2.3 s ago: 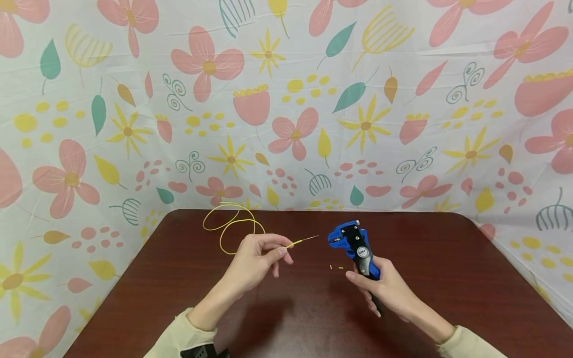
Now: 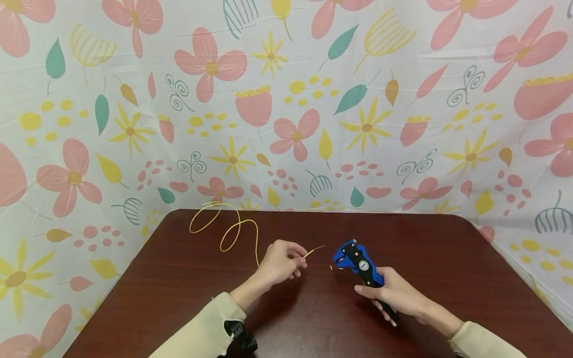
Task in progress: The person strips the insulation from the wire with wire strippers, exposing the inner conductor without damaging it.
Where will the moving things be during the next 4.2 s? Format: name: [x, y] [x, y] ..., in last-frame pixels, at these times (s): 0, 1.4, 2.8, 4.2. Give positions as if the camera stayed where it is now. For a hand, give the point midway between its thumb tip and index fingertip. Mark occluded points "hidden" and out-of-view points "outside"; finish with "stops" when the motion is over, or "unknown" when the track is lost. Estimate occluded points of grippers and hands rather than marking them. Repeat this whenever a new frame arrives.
blue and black wire stripper: [364, 267] [368, 269] [380, 270] hidden
left hand: [315, 259] [323, 260] [290, 260] unknown
right hand: [370, 288] [372, 281] [389, 279] unknown

